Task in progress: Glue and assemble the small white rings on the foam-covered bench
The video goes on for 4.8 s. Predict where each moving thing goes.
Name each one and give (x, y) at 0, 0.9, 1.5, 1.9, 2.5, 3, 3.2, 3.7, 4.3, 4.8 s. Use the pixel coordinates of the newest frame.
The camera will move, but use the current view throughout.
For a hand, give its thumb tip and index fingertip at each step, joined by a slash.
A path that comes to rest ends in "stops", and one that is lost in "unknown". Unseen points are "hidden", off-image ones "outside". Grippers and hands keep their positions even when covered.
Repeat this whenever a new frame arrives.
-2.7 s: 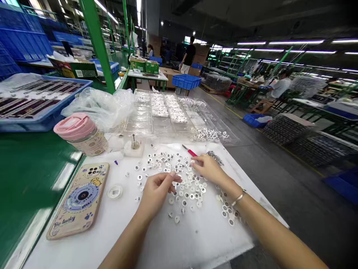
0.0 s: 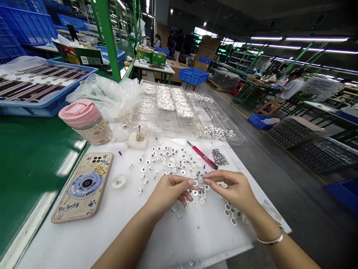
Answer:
white squeeze glue bottle: hidden hidden hidden hidden hidden hidden hidden hidden (217, 147) (222, 161)
small white ring: (195, 182) (193, 181) (197, 180) (198, 181) (196, 180) (195, 179) (193, 179) (192, 177) (189, 176) (192, 179)
left hand: (196, 180)/(200, 185) (193, 177)/(196, 182) (196, 180)/(199, 177) (197, 182)/(200, 177) (196, 180)/(196, 181) (196, 178)/(200, 183) (193, 177)/(198, 183) (193, 174)/(196, 188) (188, 170)/(193, 183) (191, 174)/(193, 187)
right hand: (207, 181)/(205, 179) (203, 186)/(195, 179) (201, 187)/(197, 179) (204, 188)/(198, 182) (201, 187)/(194, 179) (199, 181)/(191, 179) (198, 179)/(189, 179) (217, 155)/(219, 152) (218, 147)/(214, 139) (219, 155)/(209, 161)

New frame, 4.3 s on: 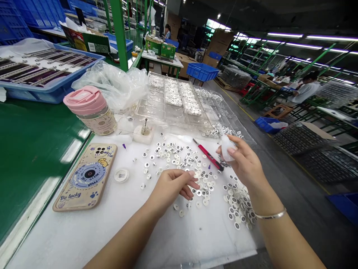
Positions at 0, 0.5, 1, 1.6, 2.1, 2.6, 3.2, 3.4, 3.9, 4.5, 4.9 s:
white squeeze glue bottle: (228, 148) (235, 163) (234, 164) (233, 163) (232, 165) (234, 165) (231, 164) (238, 159) (224, 137) hidden hidden
small white ring: (196, 176) (198, 179) (199, 182) (200, 183) (200, 183) (201, 184) (202, 184) (202, 183) (199, 179) (181, 161) (171, 154)
left hand: (195, 169)/(199, 183) (198, 173)/(199, 188) (199, 176)/(201, 189) (200, 177)/(201, 190) (200, 177)/(201, 191) (201, 178)/(201, 192) (202, 178)/(203, 194) (202, 177)/(204, 191) (199, 174)/(200, 190) (181, 158)/(185, 168) (170, 152)/(175, 159)
right hand: (228, 148)/(224, 138) (231, 157)/(219, 162) (230, 159)/(217, 165) (227, 159)/(216, 165) (226, 160)/(216, 166) (228, 159)/(217, 166) (228, 155)/(217, 162) (241, 149)/(222, 157) (219, 140)/(221, 133) (197, 134)/(199, 127) (141, 119)/(142, 122)

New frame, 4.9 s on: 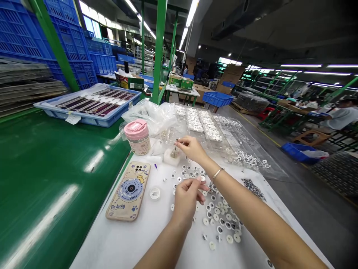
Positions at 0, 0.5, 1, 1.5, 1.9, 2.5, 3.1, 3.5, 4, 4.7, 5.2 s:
thin metal pick tool: (176, 147) (220, 156) (225, 168) (226, 169) (219, 152) (177, 149) stops
small white ring: (202, 179) (203, 180) (204, 180) (205, 181) (206, 181) (204, 180) (216, 189) hidden hidden hidden hidden
small white ring: hidden hidden hidden hidden hidden hidden hidden hidden hidden (263, 226) (238, 218)
left hand: (203, 176)/(205, 184) (202, 176)/(207, 185) (202, 177)/(208, 186) (204, 178)/(209, 187) (204, 178)/(209, 188) (202, 177)/(208, 186) (214, 185)/(219, 195) (218, 190)/(221, 205) (219, 192)/(220, 205) (220, 194)/(220, 202) (237, 211)/(241, 232)
right hand: (174, 144)/(174, 146) (229, 150)/(227, 150) (233, 163)/(232, 163) (234, 164)/(232, 164) (226, 150)/(225, 150) (184, 147)/(183, 139) (217, 193)/(211, 187) (223, 175)/(220, 172) (257, 173)/(251, 168) (264, 227)/(260, 225) (246, 223)/(235, 214)

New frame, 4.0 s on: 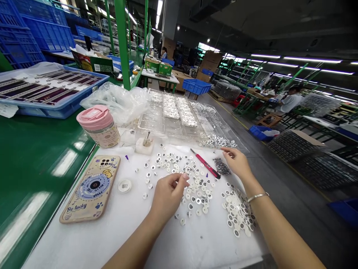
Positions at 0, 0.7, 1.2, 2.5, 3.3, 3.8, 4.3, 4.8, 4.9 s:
small white ring: hidden (227, 196) (204, 194) (196, 185) stops
left hand: (187, 174)/(189, 185) (188, 176)/(189, 183) (203, 189)/(207, 205) (197, 183)/(193, 188) (196, 182)/(192, 187) (196, 182)/(192, 187) (197, 182)/(196, 182) (195, 181)/(198, 184) (195, 180)/(198, 184)
right hand: (224, 152)/(220, 149) (227, 197)/(225, 195) (210, 197)/(202, 191) (224, 175)/(220, 177) (203, 185)/(200, 183) (199, 183)/(194, 180) (200, 185)/(197, 182) (203, 188)/(195, 180) (203, 189)/(195, 181)

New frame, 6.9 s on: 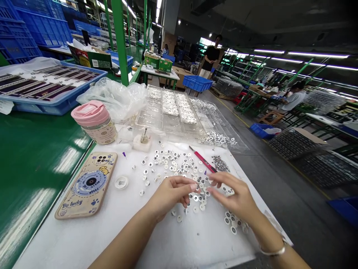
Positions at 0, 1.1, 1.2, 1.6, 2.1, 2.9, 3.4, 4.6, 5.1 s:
white squeeze glue bottle: hidden hidden hidden hidden hidden (221, 153) (229, 164) (221, 168) (220, 167)
left hand: (199, 185)/(198, 186) (195, 181)/(201, 183) (193, 180)/(199, 184) (194, 180)/(197, 188) (193, 178)/(195, 186) (193, 179)/(193, 186) (193, 181)/(194, 189) stops
right hand: (211, 188)/(207, 173) (198, 183)/(193, 182) (196, 182)/(193, 181) (213, 163)/(213, 157) (216, 155)/(213, 150) (222, 148)/(214, 147) (225, 159)/(216, 162) (217, 164)/(208, 168) (218, 162)/(208, 166)

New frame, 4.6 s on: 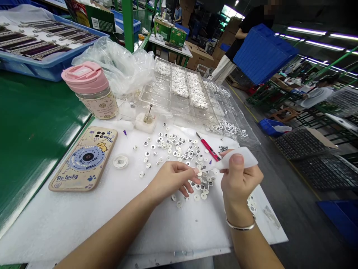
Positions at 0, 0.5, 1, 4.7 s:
left hand: (201, 170)/(200, 179) (201, 171)/(200, 180) (200, 170)/(199, 179) (193, 158)/(191, 170)

